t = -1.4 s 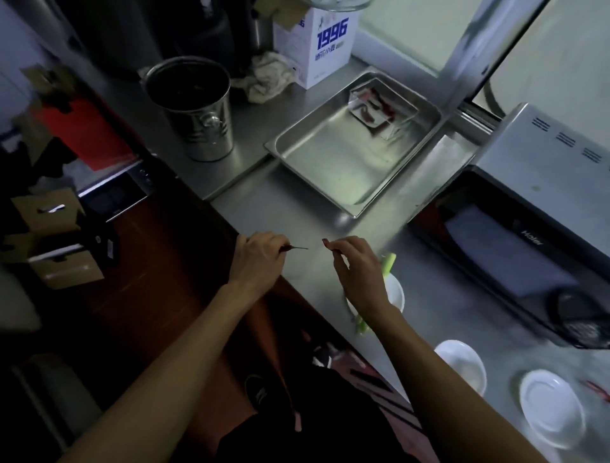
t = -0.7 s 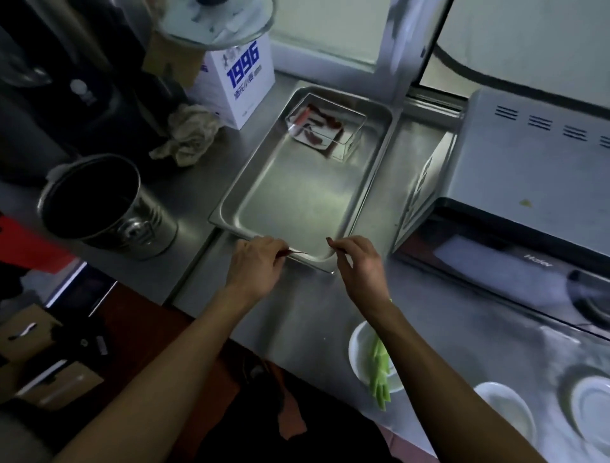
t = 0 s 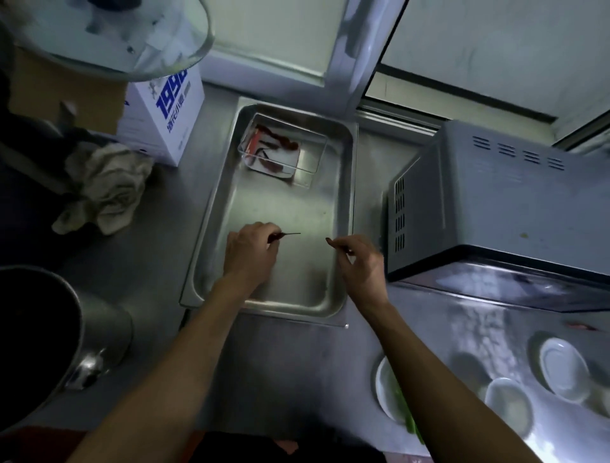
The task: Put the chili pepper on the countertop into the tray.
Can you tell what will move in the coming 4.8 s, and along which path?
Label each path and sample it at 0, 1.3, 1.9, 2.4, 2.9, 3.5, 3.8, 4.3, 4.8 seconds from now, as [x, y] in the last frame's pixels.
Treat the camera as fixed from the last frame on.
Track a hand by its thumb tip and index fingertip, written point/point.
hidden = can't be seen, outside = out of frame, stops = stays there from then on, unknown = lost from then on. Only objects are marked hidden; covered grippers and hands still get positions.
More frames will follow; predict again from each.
red chili pepper: [277, 236] [277, 156] [274, 153] hidden hidden hidden hidden hidden hidden
red chili pepper: [339, 246] [306, 148] [281, 146] [284, 153] [284, 153] hidden hidden hidden hidden
left hand: [278, 241]/[279, 237] [275, 148]/[280, 141] [265, 152]/[265, 150] [277, 158]/[276, 156] [310, 219]/[310, 206] [411, 373]/[411, 351] outside/[522, 449] outside outside
right hand: [342, 249]/[337, 243] [306, 148]/[302, 141] [286, 146]/[278, 140] [300, 166]/[296, 158] [338, 247]/[338, 234] [462, 408]/[465, 382] outside outside outside

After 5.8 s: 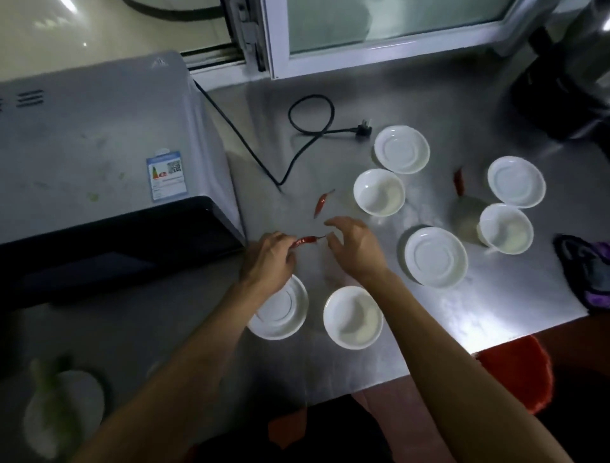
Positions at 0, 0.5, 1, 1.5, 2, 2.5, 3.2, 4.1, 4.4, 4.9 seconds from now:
red chili pepper: [305, 241] [310, 239] [304, 236] [298, 236] [278, 259] [143, 371] outside outside outside outside
red chili pepper: [321, 203] [321, 203] [314, 205] [311, 208] [296, 233] [176, 336] outside outside outside outside
left hand: [289, 254]/[293, 245] [308, 241]/[306, 232] [299, 236]/[298, 233] [291, 236]/[291, 236] [264, 260]/[269, 262] [123, 385]/[138, 376] outside outside outside outside
right hand: [332, 239]/[329, 226] [334, 212]/[320, 212] [317, 204]/[316, 203] [322, 210]/[316, 208] [298, 236]/[295, 233] [187, 338]/[172, 339] outside outside outside outside

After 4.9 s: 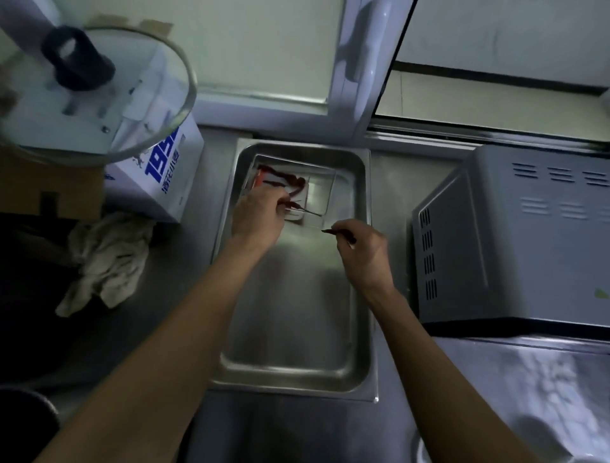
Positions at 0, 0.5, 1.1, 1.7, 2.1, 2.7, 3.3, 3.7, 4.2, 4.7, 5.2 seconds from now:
red chili pepper: [293, 204] [284, 195] hidden hidden hidden hidden hidden hidden hidden hidden hidden
red chili pepper: [339, 232] [322, 197] [284, 184] hidden hidden hidden hidden hidden hidden hidden hidden
left hand: [284, 205]/[289, 197] [279, 186]/[285, 178] [259, 189]/[259, 188] [264, 199]/[264, 191] [298, 252]/[299, 238] [413, 433]/[407, 394] outside outside outside outside outside
right hand: [342, 235]/[335, 226] [322, 199]/[316, 192] [290, 186]/[280, 182] [295, 201]/[291, 194] [328, 275]/[325, 260] outside/[470, 436] outside outside outside outside outside

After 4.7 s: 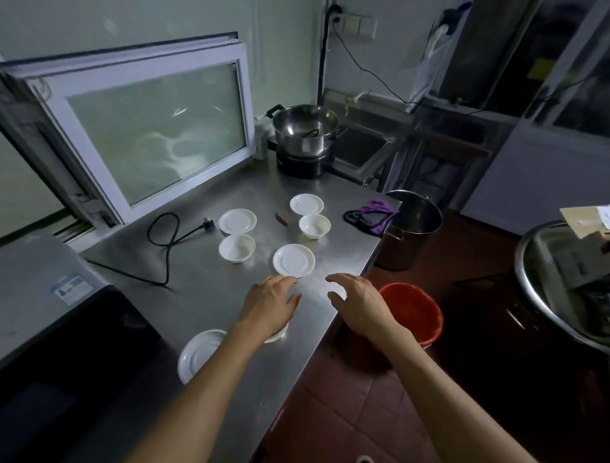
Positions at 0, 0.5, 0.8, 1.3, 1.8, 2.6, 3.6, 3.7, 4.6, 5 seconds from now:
red chili pepper: [281, 220] [281, 220] [281, 220] [281, 220] [281, 220] [275, 220] [251, 239] [244, 250] outside outside
left hand: [298, 292]/[296, 279] [297, 250]/[292, 243] [279, 255]/[272, 250] [262, 251]/[257, 248] [271, 235]/[265, 236] [274, 227]/[270, 227] [251, 255]/[237, 255] [243, 270]/[229, 268] outside outside
right hand: [331, 293]/[327, 277] [326, 245]/[320, 237] [307, 243]/[301, 237] [287, 242]/[279, 237] [279, 222]/[274, 218] [283, 217]/[278, 216] [259, 238]/[251, 238] [251, 248]/[244, 249] outside outside

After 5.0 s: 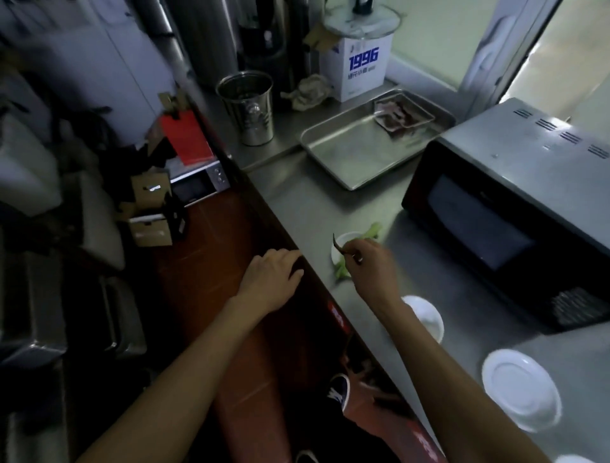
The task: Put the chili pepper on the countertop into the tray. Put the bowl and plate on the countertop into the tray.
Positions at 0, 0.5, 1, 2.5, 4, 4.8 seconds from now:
red chili pepper: [343, 251] [335, 205] [305, 167] [395, 107] hidden hidden
left hand: [302, 267]/[299, 248] [298, 213]/[296, 202] [281, 174]/[283, 167] [369, 115]/[372, 113] [327, 197]/[342, 197] [360, 348]/[388, 347]
right hand: [351, 258]/[343, 253] [341, 211]/[334, 203] [311, 174]/[305, 169] [397, 110]/[395, 109] [336, 232]/[348, 231] [354, 405]/[367, 400]

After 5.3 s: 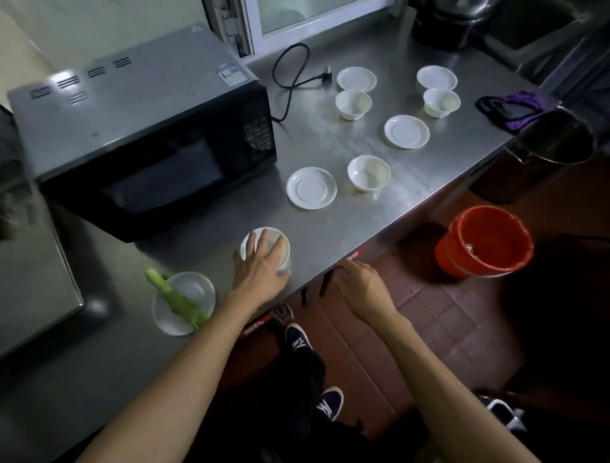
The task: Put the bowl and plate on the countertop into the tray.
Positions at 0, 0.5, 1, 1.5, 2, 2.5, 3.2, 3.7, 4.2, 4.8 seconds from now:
small white bowl: [265, 248] [275, 236] [310, 194] [318, 185] [296, 204] [226, 294] [79, 459] outside outside outside
small white bowl: [369, 173] [369, 173] [369, 173] [363, 175] [338, 173] [273, 239] [101, 363] [7, 332] outside outside
left hand: [287, 273]/[280, 240] [293, 250]/[284, 212] [338, 206]/[320, 172] [348, 189]/[328, 160] [327, 201]/[298, 178] [256, 289]/[214, 266] [114, 440]/[42, 447] [16, 399]/outside outside outside
right hand: [342, 280]/[336, 269] [336, 224]/[333, 213] [364, 189]/[364, 170] [353, 189]/[349, 157] [333, 189]/[324, 160] [269, 266]/[252, 229] [102, 407]/[65, 368] [1, 370]/outside outside outside

